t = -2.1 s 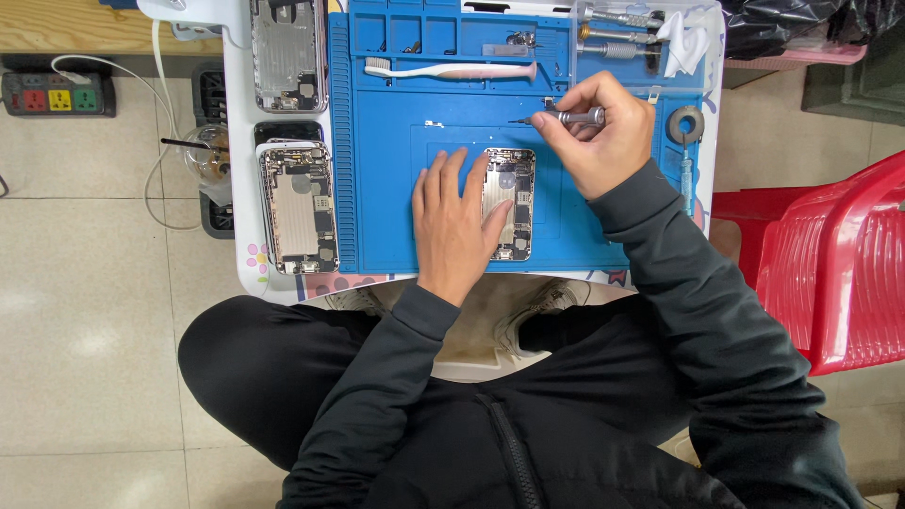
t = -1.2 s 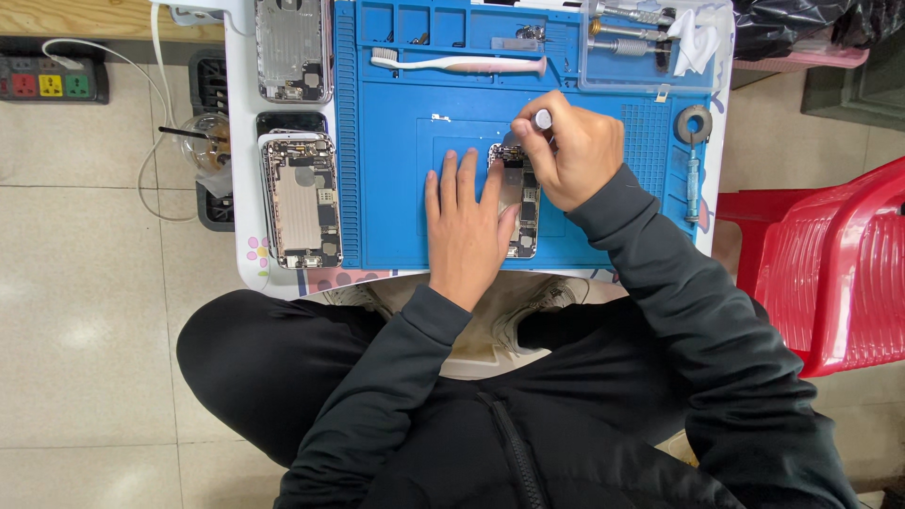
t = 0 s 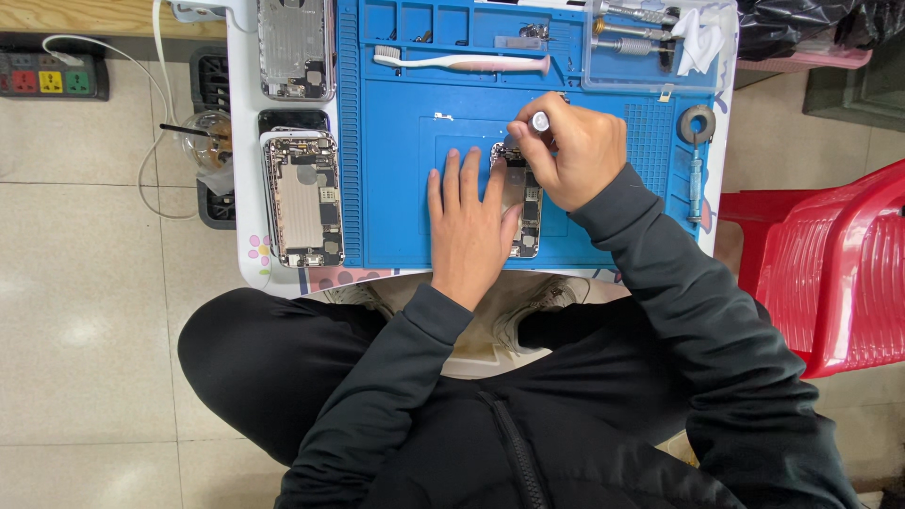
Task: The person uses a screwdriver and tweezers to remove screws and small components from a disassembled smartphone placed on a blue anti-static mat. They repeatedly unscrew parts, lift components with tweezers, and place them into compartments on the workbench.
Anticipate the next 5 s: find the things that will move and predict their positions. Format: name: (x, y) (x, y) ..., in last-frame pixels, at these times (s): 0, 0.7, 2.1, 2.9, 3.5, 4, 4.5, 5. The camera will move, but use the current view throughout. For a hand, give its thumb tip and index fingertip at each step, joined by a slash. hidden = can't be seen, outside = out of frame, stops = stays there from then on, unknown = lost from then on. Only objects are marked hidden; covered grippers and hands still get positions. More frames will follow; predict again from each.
right hand: (516, 122)/(522, 125) (518, 121)/(525, 122) (512, 123)/(511, 111) (505, 116)/(509, 115) (507, 124)/(505, 111) (500, 129)/(507, 117) (515, 130)/(507, 120) (498, 129)/(512, 112)

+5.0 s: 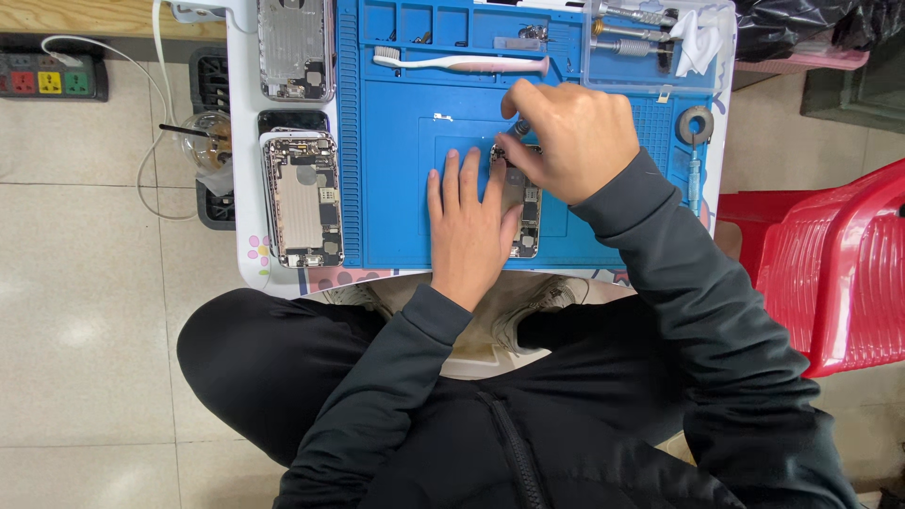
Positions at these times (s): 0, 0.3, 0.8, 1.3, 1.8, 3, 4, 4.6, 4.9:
silver precision screwdriver: (519, 129) (519, 128) (524, 127) (526, 128) (528, 124) (527, 113) (555, 100) stops
left hand: (520, 204)/(500, 158) (518, 205)/(501, 160) (519, 205)/(500, 159) (519, 205)/(499, 161) (519, 205)/(500, 161) (517, 188)/(485, 145) (508, 167)/(481, 137) stops
right hand: (498, 130)/(512, 112) (512, 137)/(511, 118) (500, 136)/(516, 110) (510, 127)/(519, 113) (518, 132)/(521, 112) (506, 112)/(526, 103) (528, 99)/(552, 93) (537, 97)/(560, 93) (531, 102)/(555, 95)

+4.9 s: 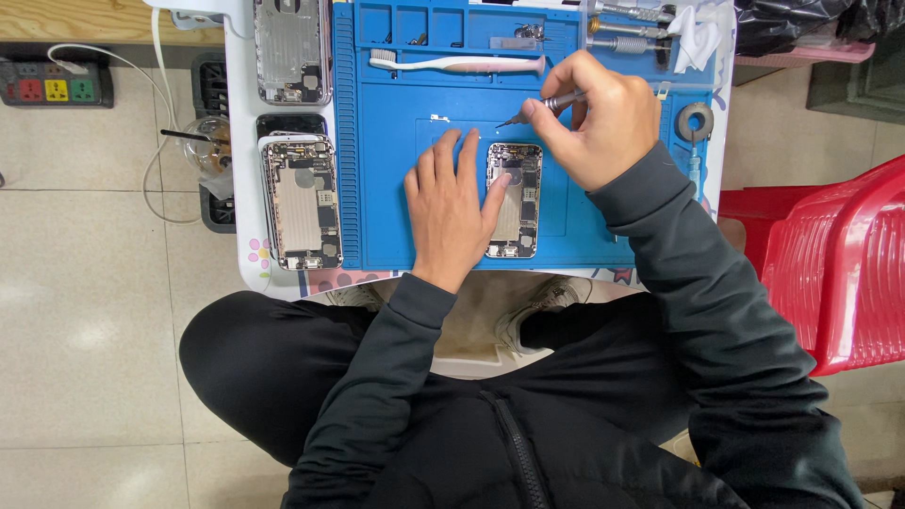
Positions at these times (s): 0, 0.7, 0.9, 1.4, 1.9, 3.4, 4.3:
silver precision screwdriver: (549, 106) (533, 126) (531, 126) (519, 128) stops
left hand: (506, 173)/(474, 132) (499, 193)/(495, 155) (500, 195)/(495, 158) stops
right hand: (525, 102)/(548, 96) (515, 125)/(526, 115) (515, 125)/(527, 117) (497, 118)/(514, 118) (506, 123)/(501, 115) (506, 116)/(508, 116) (496, 121)/(509, 115)

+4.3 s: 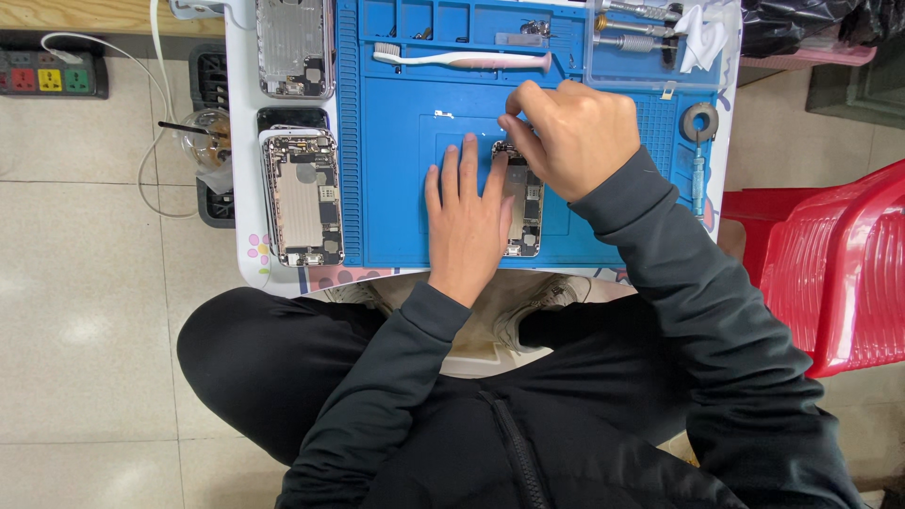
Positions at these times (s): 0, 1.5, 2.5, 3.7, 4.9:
silver precision screwdriver: (525, 124) hidden (525, 125) (546, 114) (535, 117)
left hand: (510, 197)/(501, 154) (510, 196)/(501, 154) (509, 197)/(501, 154) (511, 197)/(501, 154) (509, 172)/(473, 134)
right hand: (502, 117)/(516, 111) (528, 110)/(517, 106) (525, 140)/(520, 99) (523, 122)/(536, 85) (518, 114)/(538, 104)

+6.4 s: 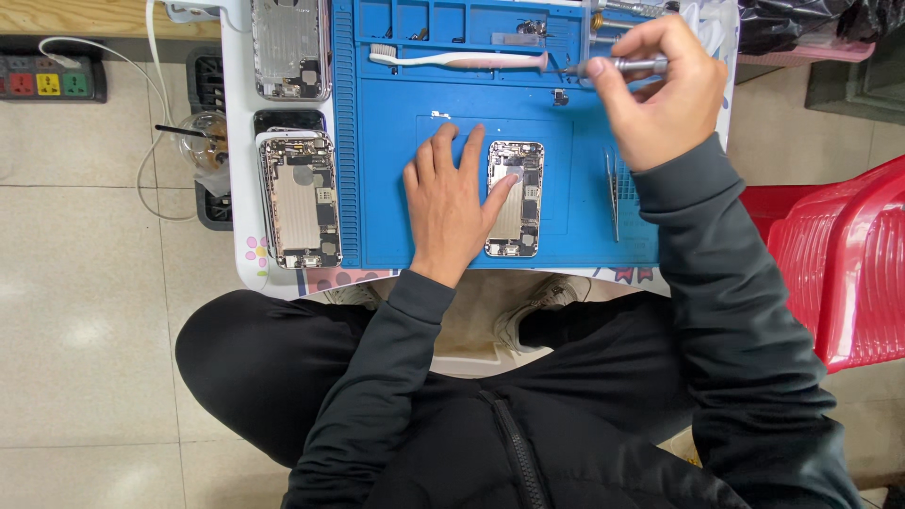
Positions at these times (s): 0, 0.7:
silver precision screwdriver: (617, 68) (706, 43)
right hand: (594, 54)/(620, 53) (676, 24)/(697, 31)

